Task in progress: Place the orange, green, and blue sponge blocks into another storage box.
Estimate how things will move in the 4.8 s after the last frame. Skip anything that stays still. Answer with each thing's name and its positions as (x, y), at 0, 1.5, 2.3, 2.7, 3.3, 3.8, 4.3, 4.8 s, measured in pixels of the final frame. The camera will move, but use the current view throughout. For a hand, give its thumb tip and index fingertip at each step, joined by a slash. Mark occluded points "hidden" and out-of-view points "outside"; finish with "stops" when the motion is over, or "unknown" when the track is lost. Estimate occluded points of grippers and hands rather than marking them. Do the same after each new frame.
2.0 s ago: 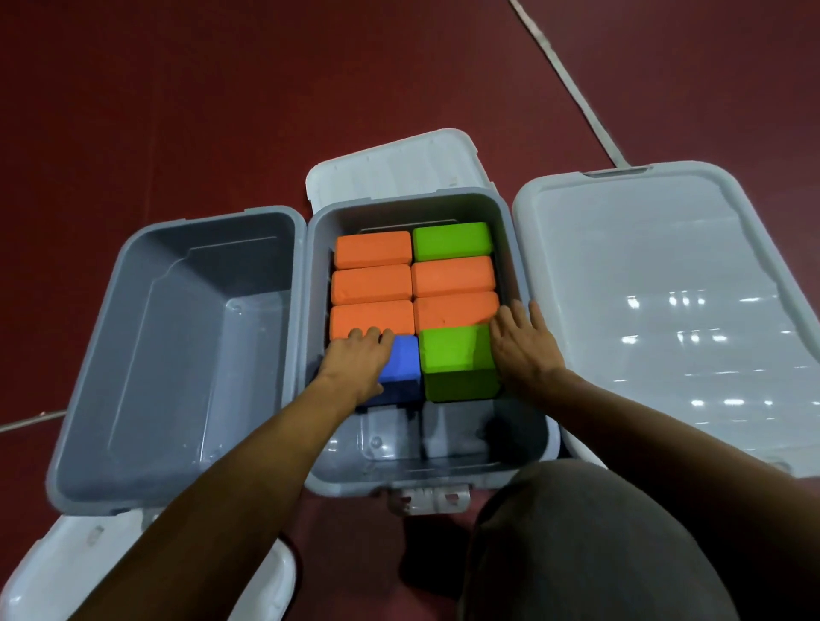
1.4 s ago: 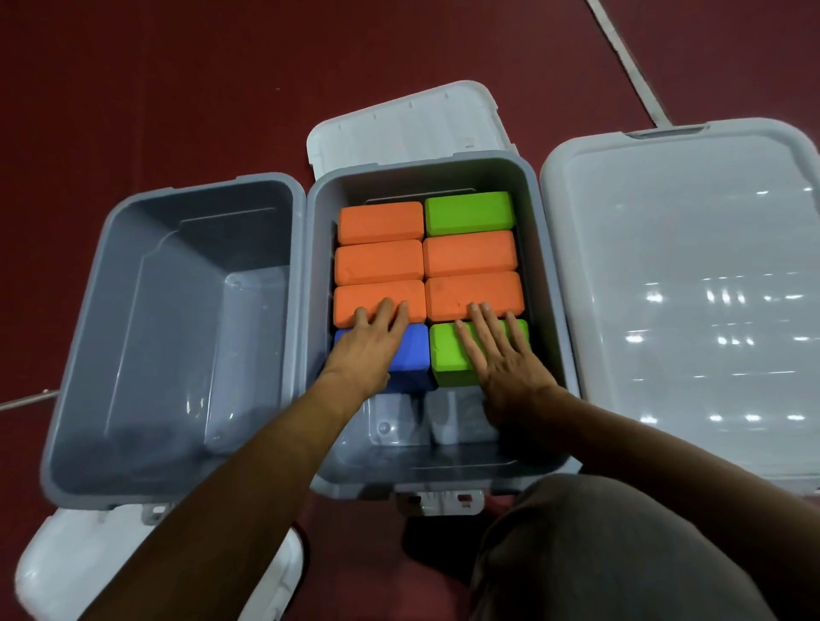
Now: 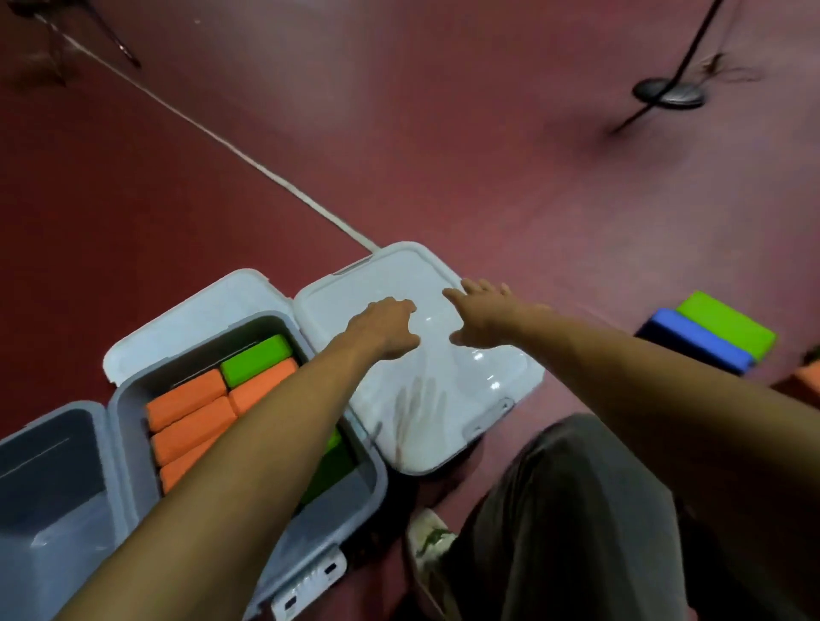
blue sponge block: hidden outside outside outside outside (805, 284) (388, 299) (152, 457)
green sponge block: hidden outside outside outside outside outside (517, 259) (284, 381)
left hand: (413, 336)/(410, 303) outside outside outside outside (772, 292)/(801, 228) (376, 307)/(371, 232) (163, 458)/(134, 381)
right hand: (452, 334)/(446, 284) outside outside outside outside outside (539, 248)/(518, 184) (314, 370)/(277, 316)

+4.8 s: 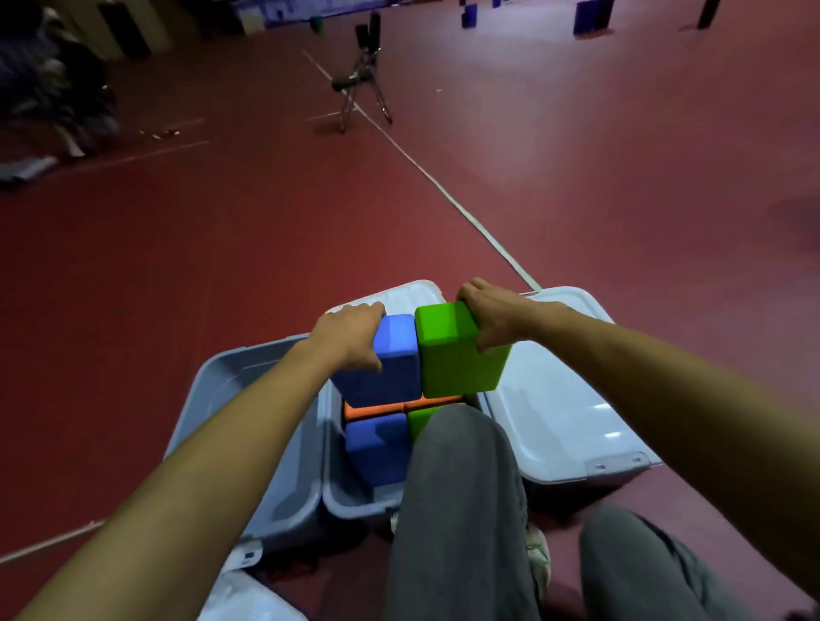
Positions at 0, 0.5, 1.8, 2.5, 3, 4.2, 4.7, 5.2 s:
blue sponge block: (382, 361) (373, 442) (388, 463) stops
green sponge block: (460, 348) (434, 428) (441, 455) stops
left hand: (382, 367)/(380, 319) (371, 450)/(373, 403) (391, 480)/(385, 432) (398, 490)/(385, 428) (408, 480)/(387, 427) (404, 422)/(381, 408) (432, 398)/(420, 364) (460, 365)/(431, 331)
right hand: (481, 349)/(466, 306) (449, 425)/(441, 384) (461, 468)/(449, 425) (449, 460)/(442, 418) (447, 461)/(443, 414) (465, 430)/(440, 405) (437, 385)/(429, 362) (430, 335)/(431, 322)

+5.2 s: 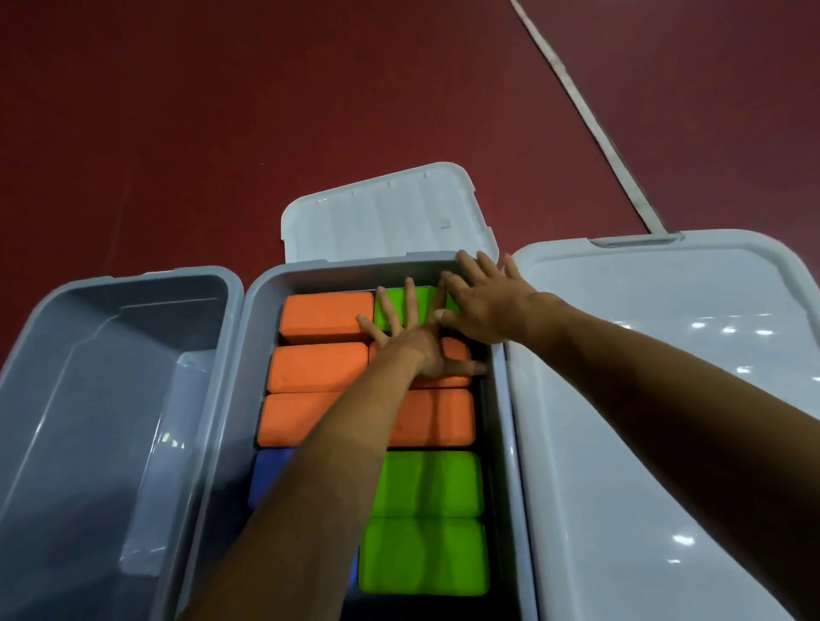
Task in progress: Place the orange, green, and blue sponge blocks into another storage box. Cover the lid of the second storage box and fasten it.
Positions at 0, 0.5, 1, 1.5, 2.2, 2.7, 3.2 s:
left hand: (484, 371)/(441, 289) (461, 369)/(436, 298) (461, 263)/(449, 244) (450, 252)/(446, 241) (452, 247)/(442, 228) (457, 243)/(452, 212) (441, 251)/(464, 219)
right hand: (435, 310)/(443, 273) (439, 325)/(443, 275) (468, 313)/(461, 274) (472, 287)/(464, 264) (449, 259)/(470, 251) (454, 256)/(467, 233) (465, 251)/(481, 244)

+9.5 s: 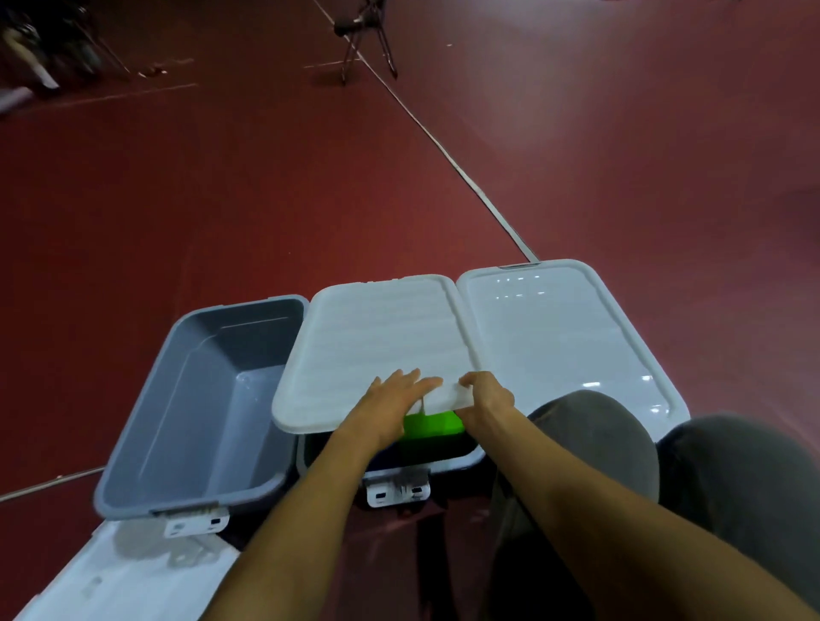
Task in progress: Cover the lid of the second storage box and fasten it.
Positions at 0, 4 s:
white storage box lid: (381, 352) (394, 376)
left hand: (384, 412)/(438, 374) (359, 448)/(323, 415)
right hand: (458, 386)/(465, 389) (460, 455)/(471, 453)

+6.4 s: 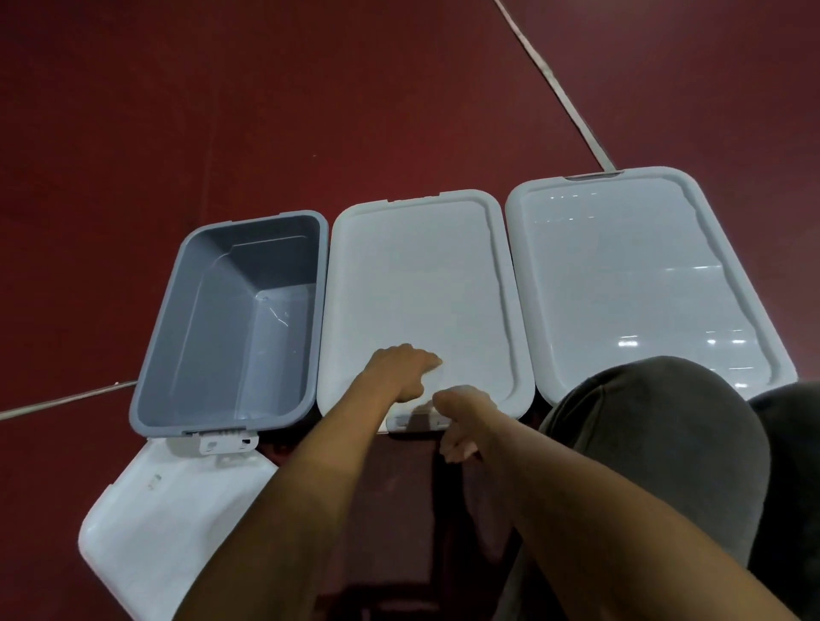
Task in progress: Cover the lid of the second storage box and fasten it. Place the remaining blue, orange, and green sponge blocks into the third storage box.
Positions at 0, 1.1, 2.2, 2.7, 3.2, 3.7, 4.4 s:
white storage box lid: (423, 307) (423, 281) stops
left hand: (414, 377)/(439, 357) (430, 255)/(411, 228) (427, 250)/(410, 227) (426, 252)/(410, 232) (426, 256)/(408, 233) (449, 254)/(429, 211) outside
right hand: (433, 407)/(434, 423) (418, 236)/(423, 209) (387, 212)/(408, 192) (396, 212)/(405, 200) (408, 232)/(415, 207) (476, 268)/(504, 204) outside

